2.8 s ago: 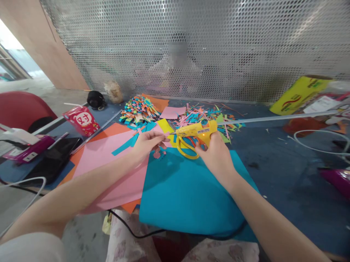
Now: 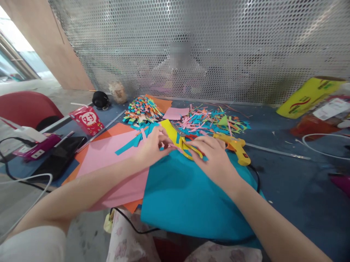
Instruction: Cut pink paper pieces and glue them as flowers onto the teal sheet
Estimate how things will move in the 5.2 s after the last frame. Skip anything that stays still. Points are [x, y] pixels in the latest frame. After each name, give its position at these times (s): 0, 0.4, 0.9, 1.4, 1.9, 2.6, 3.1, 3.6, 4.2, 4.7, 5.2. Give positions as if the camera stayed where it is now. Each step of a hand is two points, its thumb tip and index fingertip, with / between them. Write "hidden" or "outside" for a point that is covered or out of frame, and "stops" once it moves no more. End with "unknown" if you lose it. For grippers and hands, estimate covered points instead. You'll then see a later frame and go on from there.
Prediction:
pink paper strip piece: [175, 146] [181, 154] [194, 146] [193, 145] [196, 142] [187, 159] [186, 159] [183, 155] [189, 149] [189, 149] [187, 155]
small pink paper circle: [159, 155] [159, 155] [159, 155] [165, 155] [174, 156] hidden hidden hidden [177, 158] [176, 159] hidden
left hand: [175, 148]/[170, 142] [180, 158]/[175, 152] [163, 160]/[160, 149] [167, 157]/[164, 153] [176, 158]/[171, 150] [172, 163]/[168, 165] [174, 161]/[170, 161] [176, 158]/[172, 154] [181, 160]/[172, 147] [180, 160]/[172, 148] [167, 153]/[168, 154]
right hand: [189, 150]/[185, 146] [185, 155]/[183, 160] [197, 144]/[195, 149] [196, 143]/[194, 146] [198, 141]/[196, 145] [196, 155]/[193, 156] [193, 155]/[190, 158] [192, 153]/[189, 154] [188, 151]/[184, 152] [189, 152]/[185, 154] [208, 143]/[193, 143]

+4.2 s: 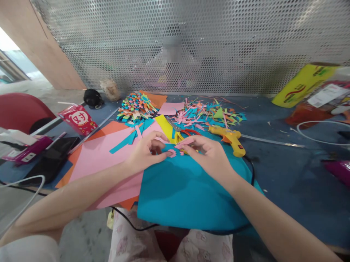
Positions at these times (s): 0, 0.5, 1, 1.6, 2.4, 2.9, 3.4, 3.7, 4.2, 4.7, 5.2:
pink paper strip piece: [183, 143] [184, 144] [180, 149] [177, 156] [177, 157] [176, 158] [177, 159] [179, 149] [180, 141] [182, 144] [181, 146]
left hand: [175, 155]/[166, 142] [175, 155]/[166, 143] [161, 148]/[161, 149] [159, 159]/[160, 171] [164, 165]/[157, 172] [162, 165]/[165, 172] [160, 166]/[163, 180] [164, 147]/[161, 144] [173, 151]/[162, 140] [172, 155]/[163, 142] [171, 155]/[164, 141]
right hand: [182, 145]/[179, 147] [183, 146]/[180, 148] [200, 135]/[187, 137] [173, 159]/[179, 163] [169, 161]/[178, 164] [168, 163]/[178, 164] [169, 164]/[179, 163] [183, 144]/[181, 151] [180, 147]/[178, 147] [180, 147]/[177, 148] [180, 149]/[177, 151]

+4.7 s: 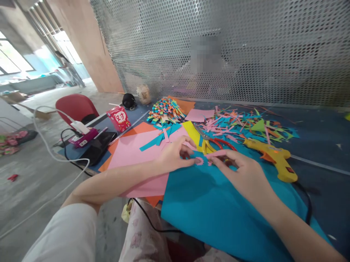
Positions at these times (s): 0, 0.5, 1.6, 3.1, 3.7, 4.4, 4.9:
pink paper strip piece: [214, 154] [213, 156] [207, 139] [217, 154] [216, 154] [208, 138] [207, 139]
small pink paper circle: [199, 161] [197, 162] [195, 149] [200, 159] [200, 159] [196, 148] [195, 148]
left hand: [201, 163]/[192, 148] [200, 164]/[193, 148] [200, 149]/[189, 139] [203, 160]/[194, 148] [202, 160]/[194, 148] [198, 149]/[187, 139] [197, 149]/[187, 139]
right hand: [211, 157]/[207, 157] [210, 159]/[207, 160] [221, 154]/[211, 148] [214, 156]/[208, 155] [211, 159]/[208, 156] [215, 158]/[216, 162] [213, 157]/[221, 170]

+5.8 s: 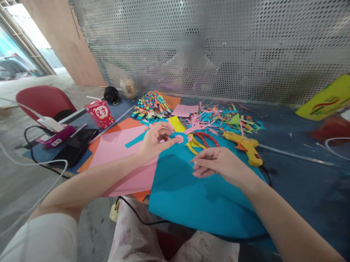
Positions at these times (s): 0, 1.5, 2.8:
pink paper strip piece: [191, 130] [184, 142] [192, 158]
small pink paper circle: [179, 139] hidden [160, 146]
left hand: [183, 141]/[171, 131] [180, 144]/[174, 139] [181, 165]/[180, 168]
right hand: [192, 162]/[192, 162] [197, 151]/[200, 171] [186, 163]/[193, 179]

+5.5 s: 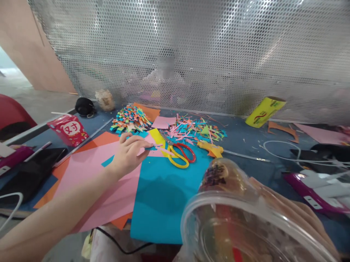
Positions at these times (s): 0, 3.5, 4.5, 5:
pink paper strip piece: [161, 151] [158, 152] [165, 164] [166, 167]
left hand: [148, 146]/[149, 147] [154, 151]/[152, 149] [152, 163]/[156, 169] [154, 165]/[157, 170]

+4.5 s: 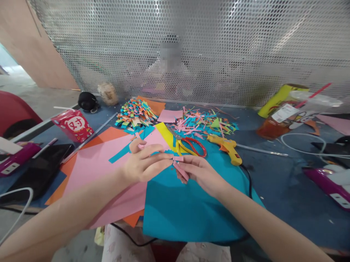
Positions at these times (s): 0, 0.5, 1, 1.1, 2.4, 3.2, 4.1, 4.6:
yellow hot glue gun: [226, 146] [226, 146] [226, 146] [226, 146] [226, 146] [224, 143] [232, 144] [211, 134]
pink paper strip piece: [178, 160] [179, 163] [180, 163] [179, 163] [178, 155] [173, 141] stops
left hand: [163, 159]/[168, 165] [166, 161]/[169, 167] [164, 161]/[171, 168] [165, 161]/[172, 168] [172, 154]/[168, 146] [165, 144]/[159, 138] stops
right hand: [175, 163]/[176, 170] [175, 166]/[178, 172] [175, 167]/[179, 171] [175, 166]/[179, 171] [177, 158]/[179, 167] [218, 142]/[228, 144] [223, 146]/[226, 146] [204, 144]/[216, 140]

